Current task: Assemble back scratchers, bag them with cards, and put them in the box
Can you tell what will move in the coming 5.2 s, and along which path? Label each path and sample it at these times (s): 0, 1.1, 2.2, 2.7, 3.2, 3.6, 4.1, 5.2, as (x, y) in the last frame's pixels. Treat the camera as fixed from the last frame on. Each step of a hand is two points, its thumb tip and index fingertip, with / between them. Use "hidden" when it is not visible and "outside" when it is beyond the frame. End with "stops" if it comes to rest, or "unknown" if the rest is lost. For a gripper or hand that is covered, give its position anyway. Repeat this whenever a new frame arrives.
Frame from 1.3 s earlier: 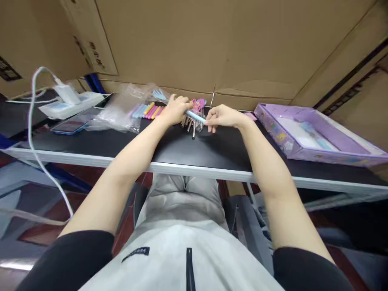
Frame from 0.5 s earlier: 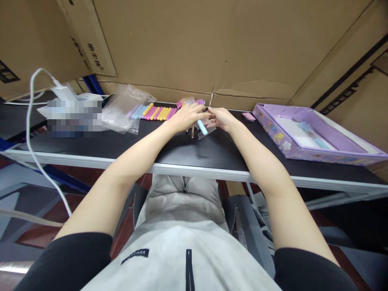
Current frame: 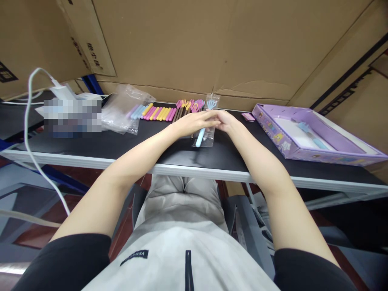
blue back scratcher: (204, 124) (199, 119) (179, 118) (176, 119) stops
clear plastic bag: (209, 120) (205, 116) (185, 117) (181, 118) stops
small pink card: (249, 116) (249, 116) (249, 116) (249, 116) (250, 115) (251, 114) (222, 102) (214, 103)
left hand: (207, 125)/(219, 123) (197, 123)/(202, 114) (172, 121)/(178, 115) (190, 115)/(195, 115) (189, 115)/(194, 116) (188, 115)/(194, 116) (190, 114)/(195, 114) (190, 115)/(191, 112)
right hand: (206, 111)/(204, 112) (207, 109)/(207, 109) (248, 106)/(247, 105) (247, 118)/(252, 116) unknown

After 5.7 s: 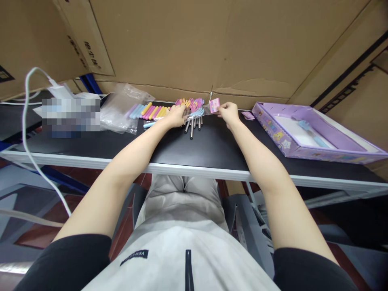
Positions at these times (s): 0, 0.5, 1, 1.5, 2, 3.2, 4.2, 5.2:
blue back scratcher: (173, 119) (171, 120) (170, 120) (171, 121) (167, 122) stops
clear plastic bag: (178, 118) (175, 119) (174, 119) (175, 120) (171, 121) stops
small pink card: (214, 103) (216, 105) (216, 105) (219, 96) (215, 104) (212, 109) (210, 113) (205, 112)
left hand: (184, 119)/(186, 114) (184, 119)/(188, 113) (207, 119)/(209, 106) (209, 120)/(212, 106) (206, 120)/(206, 104) (207, 120)/(205, 108) (209, 121)/(209, 111) (204, 121)/(203, 112)

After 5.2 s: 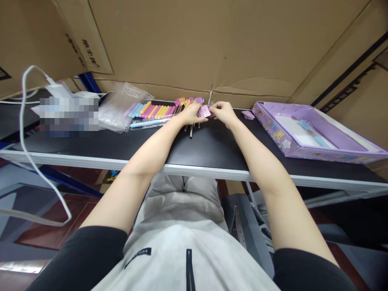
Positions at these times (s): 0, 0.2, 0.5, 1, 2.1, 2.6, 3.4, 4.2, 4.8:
blue back scratcher: (165, 121) (165, 121) (165, 121) (167, 119) (176, 97) (174, 96) (172, 95) (176, 103) (176, 101)
clear plastic bag: (169, 120) (168, 120) (169, 120) (172, 119) (180, 90) (171, 92) (170, 93) (172, 101) (171, 98)
small pink card: (205, 111) (204, 111) (205, 111) (206, 109) (200, 55) (153, 67) (149, 71) (142, 85) (142, 79)
left hand: (204, 120)/(203, 111) (204, 120)/(203, 110) (204, 120)/(203, 110) (201, 111)/(197, 101) (179, 99)/(173, 94) (184, 92)/(180, 94) (182, 85)/(179, 92) (158, 92)/(157, 93) (161, 89)/(157, 92)
right hand: (207, 109)/(210, 111) (207, 109)/(208, 112) (207, 104)/(206, 102) (208, 100)/(207, 100) (210, 93)/(209, 93) (181, 116)/(188, 110) (184, 121)/(188, 110) (199, 119)/(204, 117) (200, 114)/(204, 113)

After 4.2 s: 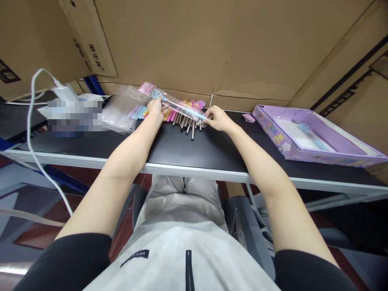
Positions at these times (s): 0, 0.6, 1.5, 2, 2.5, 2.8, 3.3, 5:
blue back scratcher: (178, 106) (178, 103) (178, 101) (177, 101) (179, 103) (178, 104) (190, 99) hidden
clear plastic bag: (175, 104) (174, 101) (175, 101) (174, 100) (176, 102) (176, 101) (186, 97) hidden
small pink card: (146, 88) (146, 83) (147, 85) (146, 84) (149, 85) (150, 84) (163, 86) hidden
left hand: (161, 95)/(160, 96) (164, 92)/(160, 95) (165, 92)/(162, 92) (164, 92)/(162, 92) (167, 91)/(165, 92) (169, 90)/(165, 92) (177, 86)/(179, 93) (185, 110)/(187, 111)
right hand: (201, 121)/(205, 120) (201, 117)/(205, 115) (200, 112)/(205, 114) (202, 114)/(205, 116) (200, 113)/(206, 116) (200, 108)/(198, 104) (201, 108)/(199, 103) (282, 114)/(291, 109)

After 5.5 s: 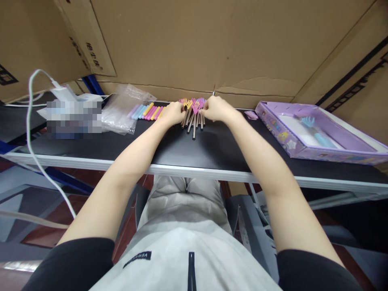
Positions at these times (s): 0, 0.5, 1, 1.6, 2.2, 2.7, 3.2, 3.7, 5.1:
pink scratcher claw on metal rod: (195, 120) (195, 120) (201, 115) (210, 99) (208, 97) (213, 99) (213, 102) (207, 99) (229, 97)
pink handle grip: hidden hidden (175, 113) (175, 113) (175, 113) (175, 106) (180, 102) hidden (193, 107)
left hand: (183, 114)/(184, 116) (181, 117)/(183, 118) (166, 102)/(160, 97) (168, 112)/(169, 109) (179, 115)/(173, 113) (174, 108)/(170, 109) (178, 106)/(177, 110) unknown
right hand: (199, 113)/(204, 113) (192, 130)/(196, 130) (196, 122)/(201, 120) (200, 110)/(205, 109) (198, 112)/(205, 110) (202, 110)/(206, 110) (201, 110)/(204, 111) (192, 111)/(199, 111) (211, 98)/(216, 101)

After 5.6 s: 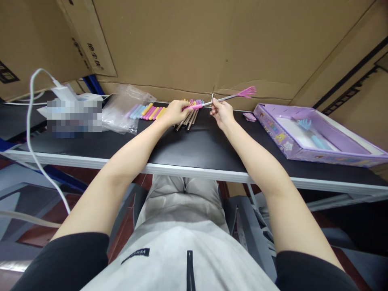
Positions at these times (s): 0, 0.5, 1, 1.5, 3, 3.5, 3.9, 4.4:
pink scratcher claw on metal rod: (228, 98) (226, 100) (221, 100) (216, 101) (211, 110) (208, 112) stops
pink handle grip: (193, 107) (195, 107) (192, 107) (189, 107) (204, 122) (204, 125) (211, 122) (211, 122)
left hand: (193, 108)/(191, 114) (197, 106)/(194, 112) (196, 106)/(185, 113) (198, 106)/(183, 113) (204, 124)/(205, 124) (204, 129)/(206, 130) (194, 119)/(197, 118) (183, 115)/(183, 113)
right hand: (208, 96)/(215, 103) (203, 96)/(210, 104) (231, 83)/(230, 97) (225, 84)/(224, 100) (205, 117)/(201, 110) (202, 122)/(199, 122) (214, 114)/(216, 108) (217, 120)/(217, 116)

